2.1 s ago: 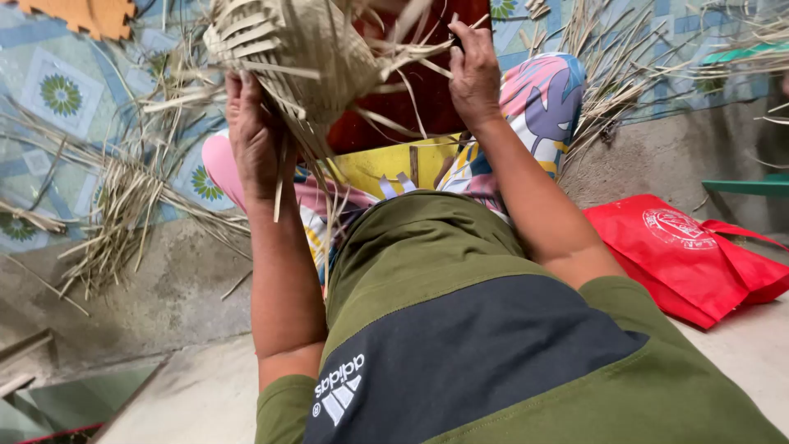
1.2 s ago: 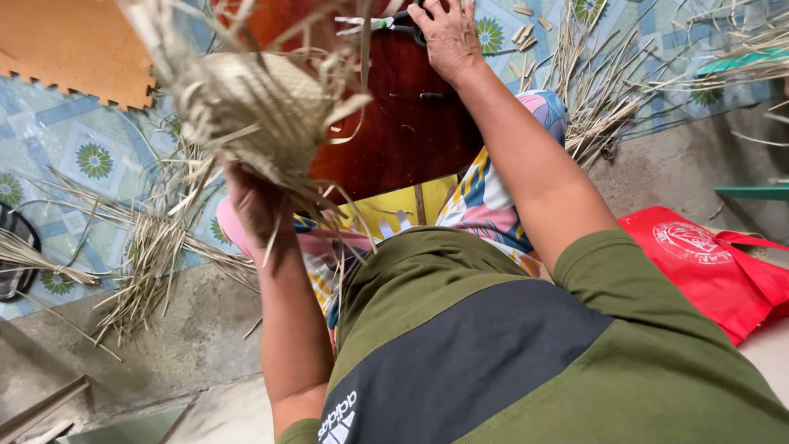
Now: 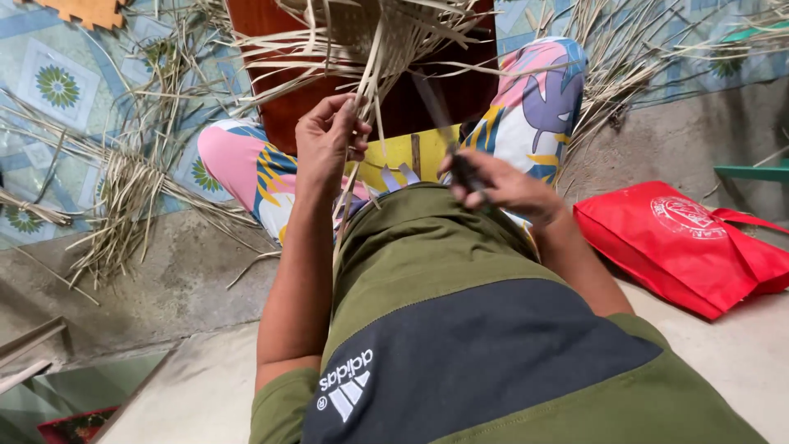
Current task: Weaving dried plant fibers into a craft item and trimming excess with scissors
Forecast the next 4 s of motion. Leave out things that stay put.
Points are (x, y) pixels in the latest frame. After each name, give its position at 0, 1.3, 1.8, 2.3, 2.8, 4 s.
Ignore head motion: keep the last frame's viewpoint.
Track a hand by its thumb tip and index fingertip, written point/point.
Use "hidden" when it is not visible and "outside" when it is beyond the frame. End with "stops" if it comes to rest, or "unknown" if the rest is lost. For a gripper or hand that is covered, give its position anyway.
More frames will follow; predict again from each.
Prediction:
woven straw craft with loose fiber ends: (370, 22) (368, 49) (368, 54) (363, 48) (371, 42) (361, 44)
black-handled scissors: (451, 148) (375, 183) (368, 180) (363, 184) (362, 183) (413, 153)
left hand: (355, 104)/(362, 100) (349, 154)/(351, 162) (345, 170)/(353, 172) (345, 171)/(352, 176) (343, 169)/(349, 177) (354, 124)/(351, 124)
right hand: (470, 204)/(445, 169) (388, 222)/(378, 200) (381, 218)/(372, 201) (378, 228)/(365, 200) (379, 223)/(366, 205) (423, 201)/(404, 182)

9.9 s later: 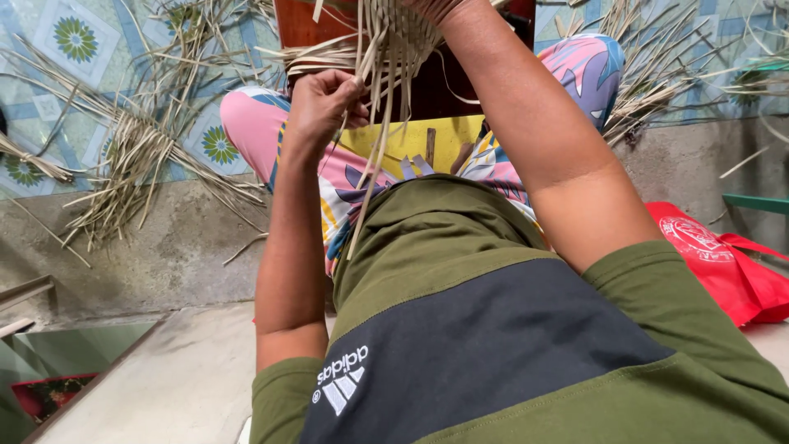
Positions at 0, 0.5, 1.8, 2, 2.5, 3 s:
woven straw craft with loose fiber ends: (388, 31) (380, 28) (397, 48) stops
black-handled scissors: hidden (444, 32) (406, 181) (388, 180) (381, 185) (380, 180)
left hand: (359, 82)/(364, 92) (366, 116)/(368, 109) (366, 153)/(375, 159) (362, 151)/(370, 157) stops

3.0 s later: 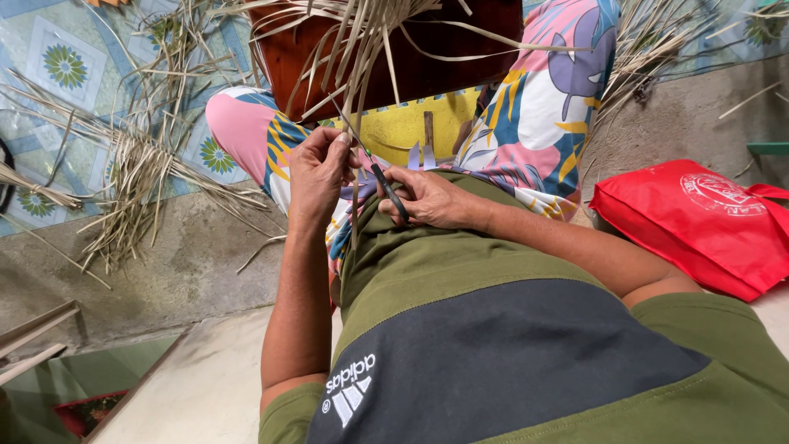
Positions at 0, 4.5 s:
woven straw craft with loose fiber ends: (367, 10) outside
left hand: (346, 135)/(354, 142) (314, 109)/(327, 112)

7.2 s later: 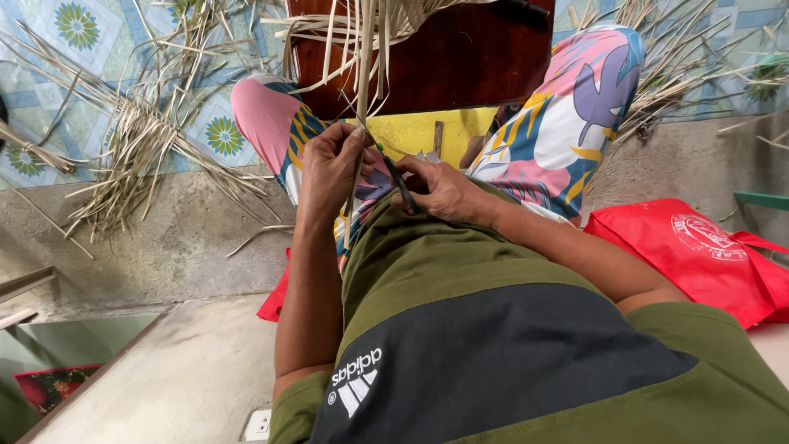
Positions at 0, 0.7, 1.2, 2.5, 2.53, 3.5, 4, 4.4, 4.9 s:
woven straw craft with loose fiber ends: (385, 12) outside outside outside outside outside outside (424, 2) (425, 7)
black-handled scissors: (383, 155) (455, 104) (531, 64) outside outside (458, 100) (438, 139) (413, 145) (405, 143)
left hand: (359, 130)/(370, 144) (201, 30)/outside (401, 87)/(396, 92) outside outside (383, 88)/(391, 96) (376, 78)/(380, 86) (383, 102)/(384, 107) (384, 108)/(385, 113)
right hand: (388, 198)/(384, 179) (457, 155)/(441, 141) (510, 106)/(498, 89) (472, 59)/(505, 6) (460, 35)/outside unknown

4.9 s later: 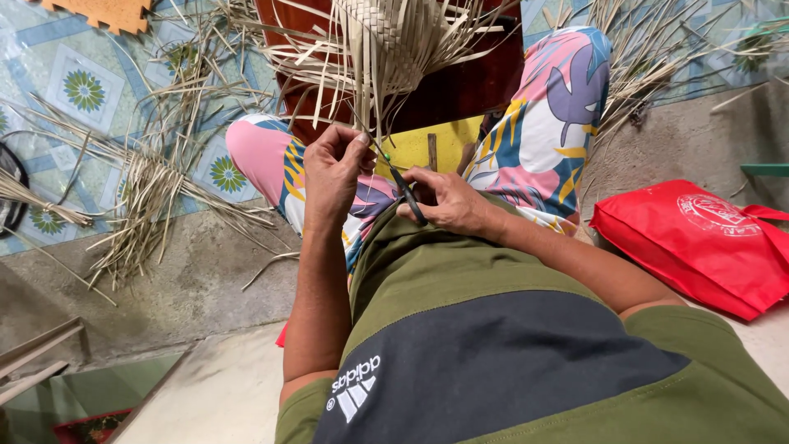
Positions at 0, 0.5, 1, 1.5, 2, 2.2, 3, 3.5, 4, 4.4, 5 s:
woven straw craft with loose fiber ends: (390, 41) (390, 41) (392, 35) (392, 35) (395, 41) (395, 46) (307, 4) (345, 2) (348, 5) (348, 8) outside
black-handled scissors: (390, 165) (388, 165) (459, 118) (460, 118) (437, 149) (438, 128) outside (419, 146) (395, 127) (395, 130) (476, 88)
left hand: (365, 136)/(367, 141) (363, 138)/(366, 143) (177, 87)/(129, 54) (393, 136)/(376, 102) (375, 155)/(390, 158) (374, 172)/(390, 174) (316, 96)/(313, 87) (369, 115)/(347, 106) (373, 121)/(349, 112) (372, 120)/(349, 112) (204, 111)/(194, 90)
right hand: (397, 212)/(393, 190) (398, 210)/(394, 191) (462, 171)/(445, 152) (454, 172)/(449, 147) (440, 196)/(436, 165) (434, 182)/(432, 156) outside (433, 185)/(428, 161) (405, 172)/(408, 148) (410, 174)/(411, 152) (478, 137)/(470, 124)

